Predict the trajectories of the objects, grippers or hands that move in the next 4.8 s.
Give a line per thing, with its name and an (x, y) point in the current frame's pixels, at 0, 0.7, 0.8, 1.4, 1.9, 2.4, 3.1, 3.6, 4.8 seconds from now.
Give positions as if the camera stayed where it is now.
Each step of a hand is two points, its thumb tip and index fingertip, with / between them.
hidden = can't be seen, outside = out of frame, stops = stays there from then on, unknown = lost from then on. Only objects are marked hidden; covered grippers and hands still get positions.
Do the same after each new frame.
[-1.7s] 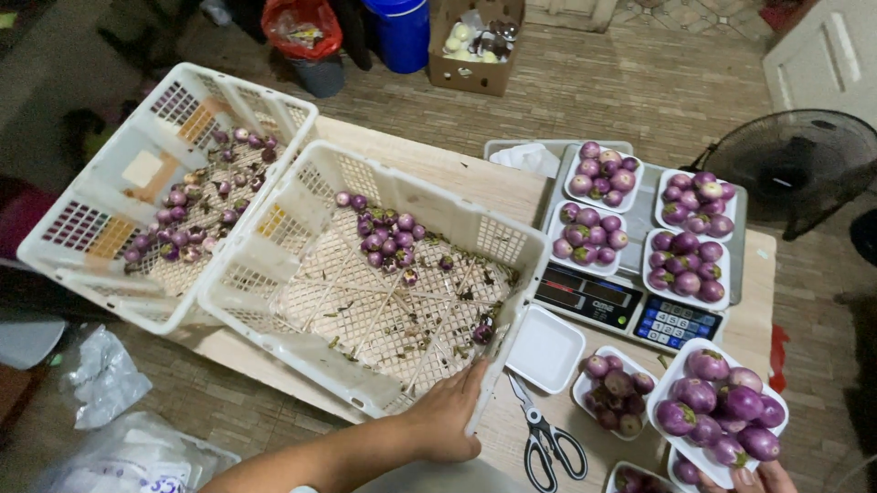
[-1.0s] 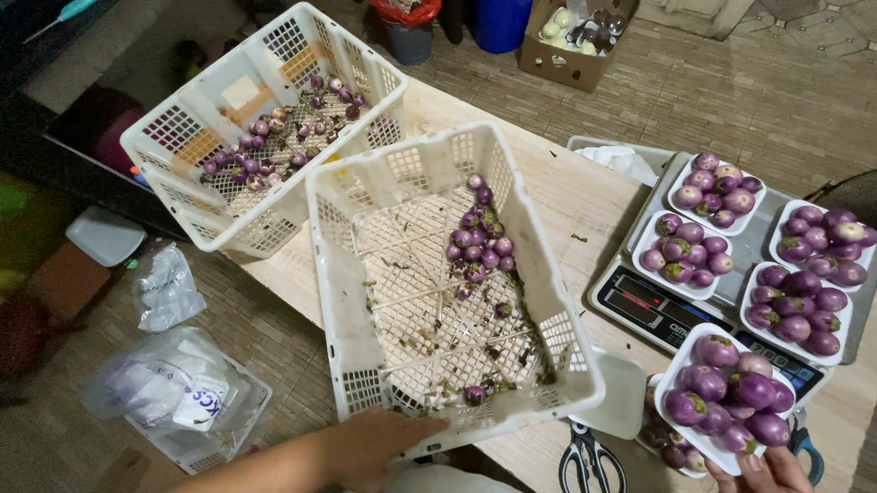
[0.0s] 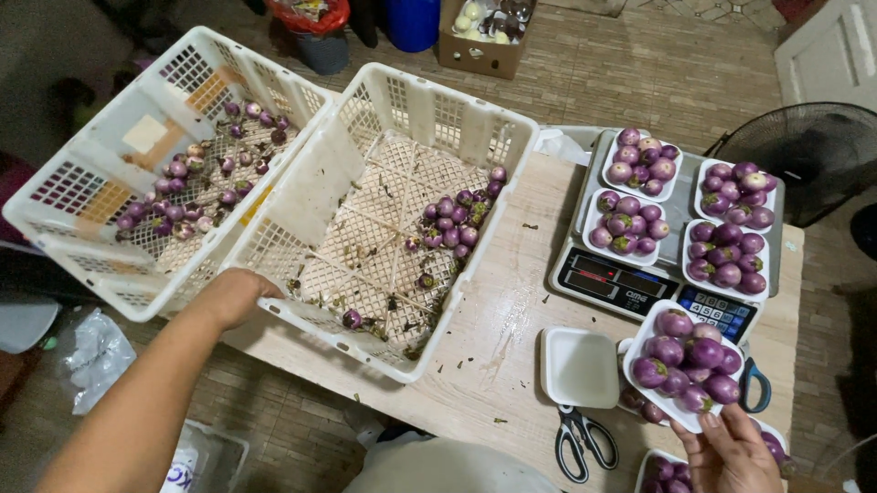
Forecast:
white plastic crate: (384, 226) (395, 201) stops
white foam tray of purple eggplants: (684, 366) (726, 382) (731, 392) (727, 432) (635, 278) (619, 235) (634, 213) stops
white foam tray of purple eggplants: (625, 226) (625, 226) (625, 226) (617, 233) (535, 305) (512, 321) (520, 298) stops
white foam tray: (580, 367) (580, 367) (580, 367) (580, 367) (580, 367) (580, 367) (580, 367) (580, 367) (566, 325)
left hand: (246, 303)/(283, 298) (427, 290)/(454, 257) (541, 272)/(551, 258) (569, 241)/(570, 231) (492, 319)/(491, 305) (466, 328)/(465, 319) (465, 354)/(469, 341) (430, 389)/(450, 376) (359, 302)/(372, 292)
right hand: (702, 417)/(710, 386) (732, 434)/(748, 409) (734, 449)/(751, 421) (729, 467)/(743, 440) (650, 317)/(658, 293) (637, 265)/(648, 248) (653, 291)/(658, 281) (584, 463)/(599, 448) (559, 370)/(570, 364)

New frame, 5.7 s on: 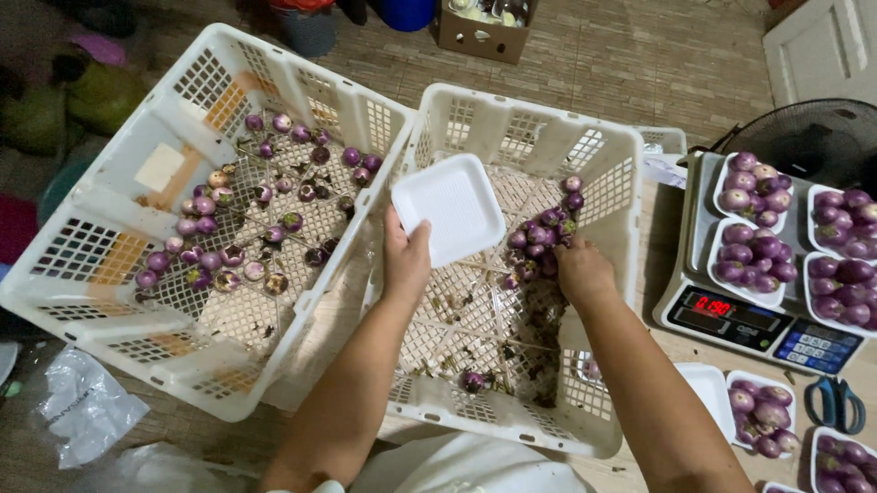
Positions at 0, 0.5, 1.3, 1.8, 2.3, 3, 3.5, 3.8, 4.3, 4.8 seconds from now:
white foam tray: (448, 210) (449, 229) (441, 257) (470, 264) (456, 248) (454, 251) (456, 257) (459, 278) (457, 276) (467, 269)
left hand: (431, 228)/(401, 202) (431, 241)/(412, 216) (431, 258)/(431, 233) (451, 237)/(459, 232) (420, 227)/(424, 227) (418, 229)/(419, 228) (426, 230)/(430, 232) (434, 249)/(440, 250) (431, 246)/(433, 248) (442, 239)/(448, 238)
right hand: (566, 270)/(560, 257) (510, 237)/(538, 235) (530, 278)/(524, 261) (493, 263)/(492, 237) (532, 270)/(545, 259) (505, 251)/(513, 236) (513, 229)/(496, 223) (519, 253)/(506, 249) (526, 307)/(533, 308) (539, 232)/(544, 221)

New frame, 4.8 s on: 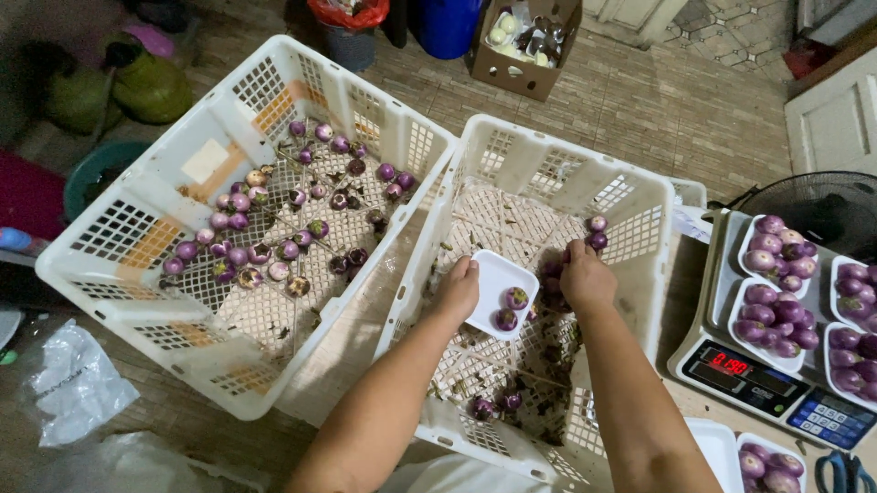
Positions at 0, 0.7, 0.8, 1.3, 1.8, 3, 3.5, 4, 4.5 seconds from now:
small purple eggplant: hidden hidden hidden hidden (582, 208) (564, 266) (533, 272) (501, 266) (492, 260)
left hand: (476, 262)/(479, 261) (468, 242)/(471, 262) (478, 243)/(483, 264) (494, 258)/(482, 269) (475, 241)/(480, 264) (472, 241)/(477, 264) (478, 245)/(483, 269) (493, 254)/(486, 274) (492, 254)/(482, 273)
right hand: (567, 266)/(573, 255) (479, 303)/(486, 269) (490, 279)/(498, 252) (595, 233)/(602, 225) (569, 227)/(579, 211) (590, 265)/(554, 248) (542, 289)/(530, 253) (561, 252)/(563, 240) (554, 307)/(563, 276)

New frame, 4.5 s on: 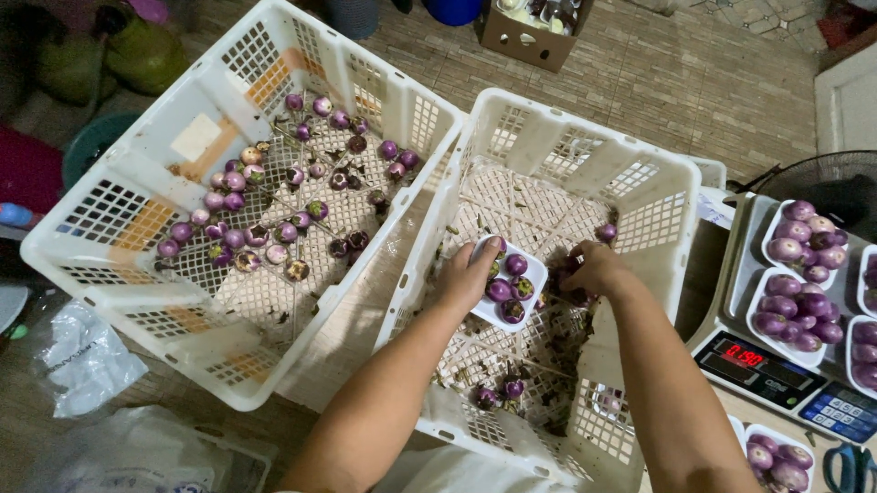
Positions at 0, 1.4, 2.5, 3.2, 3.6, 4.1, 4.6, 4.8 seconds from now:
white foam tray: (507, 285) (507, 286) (502, 282) (514, 288) (518, 284) (546, 318) (757, 451) outside
left hand: (496, 242)/(485, 260) (498, 246)/(488, 264) (493, 241)/(489, 267) (507, 245)/(506, 270) (504, 245)/(504, 267) (530, 268)/(526, 270) (776, 403)/(753, 411) outside/(837, 454)
right hand: (559, 293)/(570, 261) (544, 260)/(546, 239) (578, 265)/(569, 252) (552, 307)/(559, 275) (500, 325)/(499, 316) (623, 389)/(625, 357) outside/(791, 472) outside

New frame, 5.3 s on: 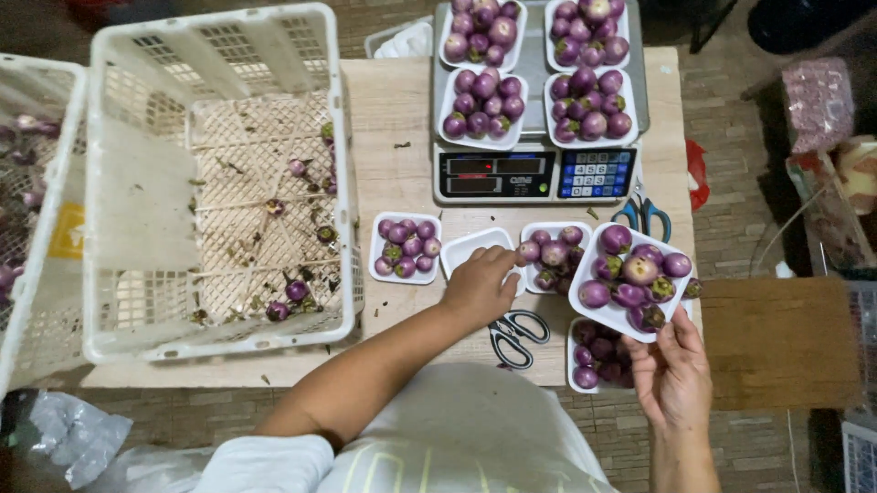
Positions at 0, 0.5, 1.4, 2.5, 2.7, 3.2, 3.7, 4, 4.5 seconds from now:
white foam tray of purple eggplants: (482, 107) (482, 107) (495, 126) (405, 127) stops
white foam tray: (632, 281) (643, 277) (636, 266) (553, 218) (524, 177) (494, 131) stops
stack of empty white foam trays: (480, 263) (498, 274) stops
left hand: (516, 278)/(523, 264) (381, 189)/(351, 178) (469, 156)/(458, 146) (391, 155)/(377, 147) (390, 158)/(373, 146) (416, 168)/(392, 151) (440, 213)/(433, 193) (453, 261)/(453, 248) (484, 150)/(478, 130)
right hand: (661, 329)/(671, 303) (671, 322)/(677, 296) (680, 309)/(676, 279) (590, 254)/(588, 228) (561, 209)/(559, 189) (533, 160)/(534, 148) (543, 320)/(542, 312) (539, 340)/(540, 320) (547, 354)/(548, 344)

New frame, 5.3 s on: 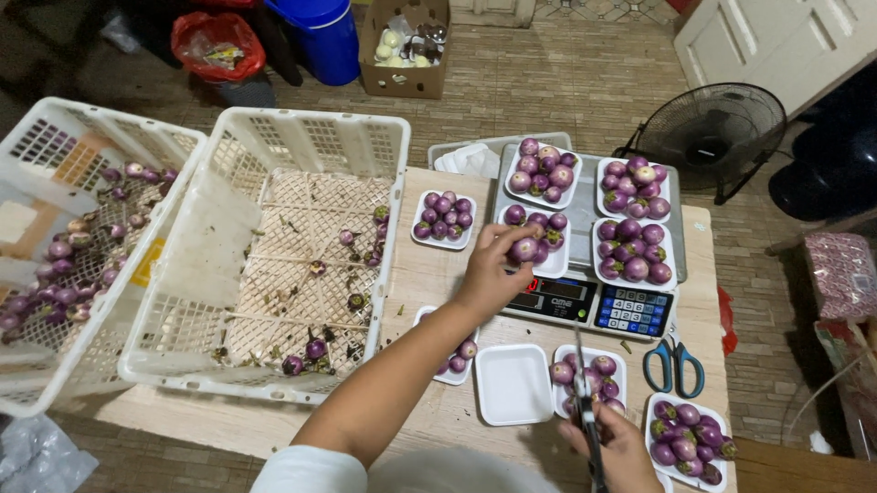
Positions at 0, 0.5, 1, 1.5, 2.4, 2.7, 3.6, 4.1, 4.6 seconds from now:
black and white scissors: (586, 408) (435, 339) (357, 361) (587, 370) (598, 388) (563, 362) (607, 395) (531, 331) (391, 331)
small purple eggplant: (523, 249) (378, 314) (288, 352) (542, 271) hidden hidden hidden hidden hidden
small purple eggplant: (515, 215) (515, 215) (515, 215) (515, 215) (510, 205) (497, 212) (508, 214) (484, 239) (323, 317)
left hand: (530, 269)/(536, 230) (381, 323)/(375, 307) (291, 358)/(286, 345) (543, 287)/(549, 270) (513, 210)/(514, 190) (504, 216)/(502, 195) (529, 206)/(526, 211) (473, 244)/(483, 225) (326, 324)/(322, 307)
right hand: (562, 429)/(564, 415) (410, 389)/(444, 358) (335, 396)/(375, 388) (558, 371)/(562, 368) (573, 401)/(577, 401) (541, 365)/(554, 382) (585, 408)/(586, 408) (510, 348)/(533, 355) (362, 373)/(405, 352)

